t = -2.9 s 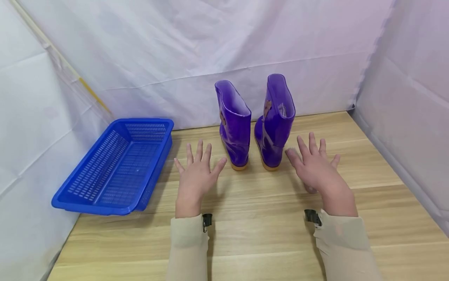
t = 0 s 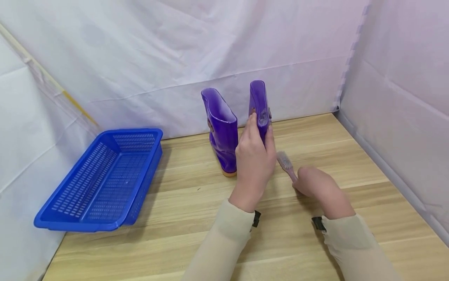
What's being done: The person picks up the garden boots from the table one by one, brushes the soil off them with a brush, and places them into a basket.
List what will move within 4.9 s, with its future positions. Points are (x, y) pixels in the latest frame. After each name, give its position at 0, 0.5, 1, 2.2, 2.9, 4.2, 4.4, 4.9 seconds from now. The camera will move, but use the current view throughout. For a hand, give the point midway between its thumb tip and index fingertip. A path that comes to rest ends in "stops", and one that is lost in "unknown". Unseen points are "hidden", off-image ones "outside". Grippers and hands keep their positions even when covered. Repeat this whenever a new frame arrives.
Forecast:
purple rubber boot: (262, 123) (266, 124) (264, 131) stops
small scrubbing brush: (289, 169) (289, 170) (290, 177) (285, 133) (283, 138) (291, 141) (286, 137) (289, 147)
left hand: (264, 118) (263, 122) (260, 128) (267, 128) (268, 125) (266, 125) stops
right hand: (300, 186) (297, 185) (297, 194) (289, 131) (285, 137) (292, 138) (288, 134) (291, 143)

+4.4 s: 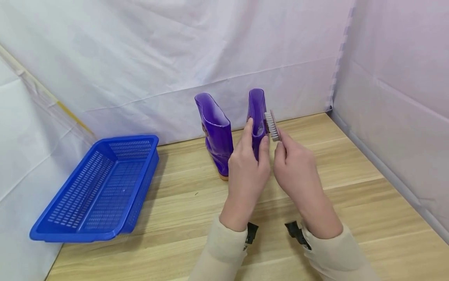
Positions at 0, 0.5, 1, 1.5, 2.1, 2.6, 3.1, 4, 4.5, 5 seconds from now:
purple rubber boot: (257, 129) (257, 129) (255, 128) (258, 129) (258, 129) (257, 129) (259, 129) (256, 138) stops
small scrubbing brush: (276, 136) (282, 147) (275, 151) (279, 137) (279, 150) (273, 138) (280, 143) (289, 143) (289, 143) (285, 143)
left hand: (260, 127) (257, 126) (257, 126) (260, 126) (260, 127) (260, 126) (263, 127) (247, 128) (247, 132) (249, 134)
right hand: (281, 134) (285, 144) (279, 150) (283, 137) (284, 148) (277, 136) (285, 140) (296, 140) (295, 141) (292, 141)

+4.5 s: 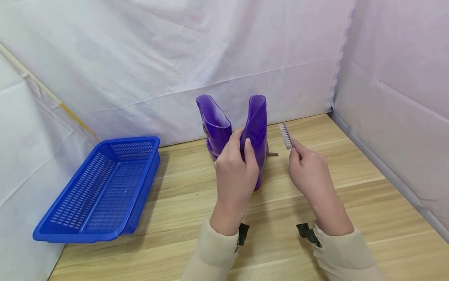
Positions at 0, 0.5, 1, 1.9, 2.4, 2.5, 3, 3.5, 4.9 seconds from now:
purple rubber boot: (257, 140) (255, 141) (253, 144) (255, 141) (256, 139) (256, 138) (257, 142) (252, 153) (222, 193)
small scrubbing brush: (289, 144) (286, 144) (277, 143) (276, 145) (277, 147) (277, 147) (279, 147) (281, 147) (283, 150)
left hand: (248, 134) (249, 135) (245, 137) (250, 129) (255, 132) (255, 132) (248, 130) (238, 128) (187, 149)
right hand: (295, 142) (292, 142) (281, 140) (276, 143) (277, 144) (277, 144) (281, 146) (284, 145) (287, 149)

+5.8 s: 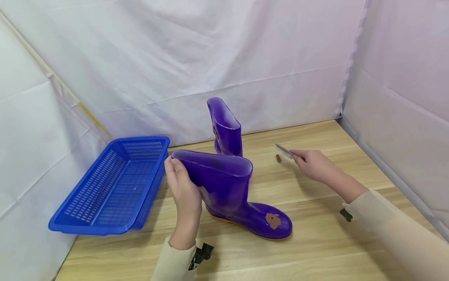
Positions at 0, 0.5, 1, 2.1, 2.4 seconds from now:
purple rubber boot: (230, 195) (224, 186) (226, 187) (212, 186) (199, 185)
left hand: (178, 157) (180, 139) (192, 140) (196, 153) (182, 151)

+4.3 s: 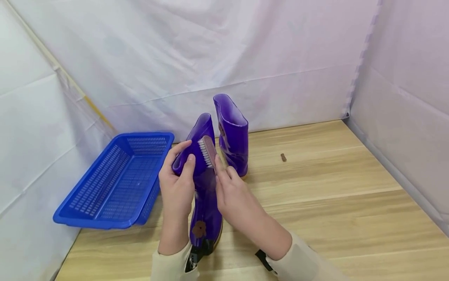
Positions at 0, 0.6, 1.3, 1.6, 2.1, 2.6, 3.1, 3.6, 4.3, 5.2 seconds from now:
purple rubber boot: (203, 186) (203, 185) (198, 182) (197, 183) (198, 179) (198, 179) (198, 181) (198, 179) (197, 178) (194, 170)
small scrubbing brush: (212, 160) (211, 151) (211, 162) (203, 151) (197, 145) (207, 157) (202, 159) (216, 156) (221, 171) (226, 170)
left hand: (191, 149) (190, 149) (168, 149) (167, 147) (175, 139) (179, 141) (182, 142) (180, 142) (175, 144) (160, 133)
right hand: (216, 168) (216, 158) (212, 164) (207, 156) (200, 151) (209, 160) (205, 164) (214, 162) (222, 176) (229, 174)

